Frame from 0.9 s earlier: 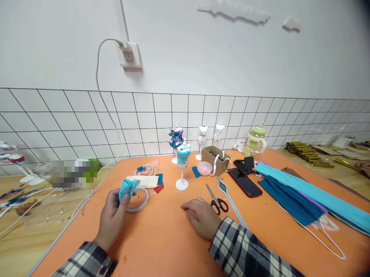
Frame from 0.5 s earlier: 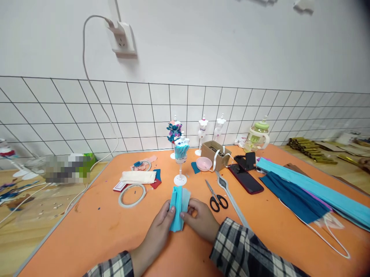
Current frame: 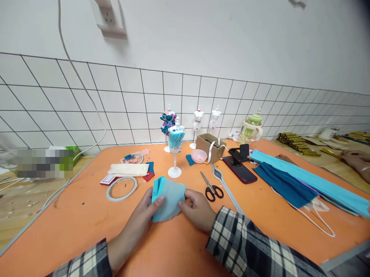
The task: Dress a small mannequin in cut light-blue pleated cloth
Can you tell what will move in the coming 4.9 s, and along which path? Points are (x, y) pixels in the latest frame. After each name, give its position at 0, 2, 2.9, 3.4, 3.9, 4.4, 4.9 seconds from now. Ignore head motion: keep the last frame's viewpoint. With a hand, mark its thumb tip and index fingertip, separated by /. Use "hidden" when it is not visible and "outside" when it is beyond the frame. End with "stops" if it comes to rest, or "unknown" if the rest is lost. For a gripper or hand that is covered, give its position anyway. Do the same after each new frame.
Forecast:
light-blue pleated cloth: (168, 199) (171, 194) (161, 200) (162, 197) (159, 193) (151, 192) (142, 192)
black-handled scissors: (211, 188) (211, 188) (211, 188) (211, 190) (171, 243) (166, 237) (164, 246)
left hand: (166, 195)/(166, 189) (156, 200)/(157, 183) (146, 197)/(150, 191) (143, 193)/(150, 189) (145, 194)/(148, 190) (148, 194)/(146, 194) (146, 194)/(142, 181)

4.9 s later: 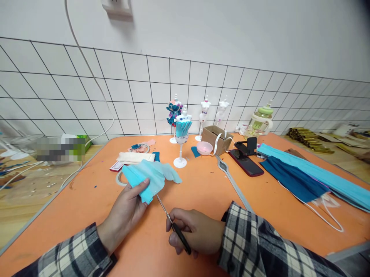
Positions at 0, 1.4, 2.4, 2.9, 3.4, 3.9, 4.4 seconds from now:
black-handled scissors: (172, 223) (175, 209) stops
left hand: (153, 180)/(149, 168) (157, 183)/(153, 179) (159, 184)/(157, 179) (157, 183)/(153, 181) (157, 182)/(152, 183) (158, 184)/(155, 181) (161, 186)/(158, 181)
right hand: (166, 245)/(167, 233) (170, 226)/(170, 217) (170, 225)/(171, 218) stops

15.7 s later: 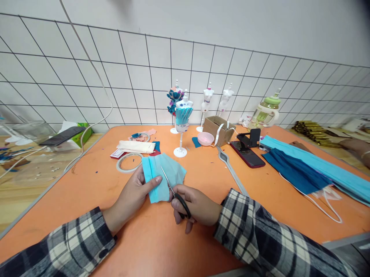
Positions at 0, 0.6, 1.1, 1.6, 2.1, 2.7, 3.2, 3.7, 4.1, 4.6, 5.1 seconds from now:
left hand: (163, 177)/(160, 168) (161, 175)/(160, 167) (163, 178)/(162, 168) (163, 177)/(161, 167) (162, 176)/(161, 167) (162, 176)/(165, 175) (163, 175)/(166, 178) (162, 176)/(165, 175) stops

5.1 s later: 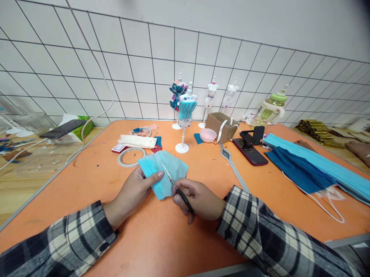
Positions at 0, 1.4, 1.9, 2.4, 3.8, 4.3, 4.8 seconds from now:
left hand: (165, 172)/(166, 168) (163, 171)/(167, 172) (163, 171)/(166, 173) (164, 171)/(166, 176) (162, 169)/(166, 170) (164, 171)/(166, 173) (161, 168)/(164, 170)

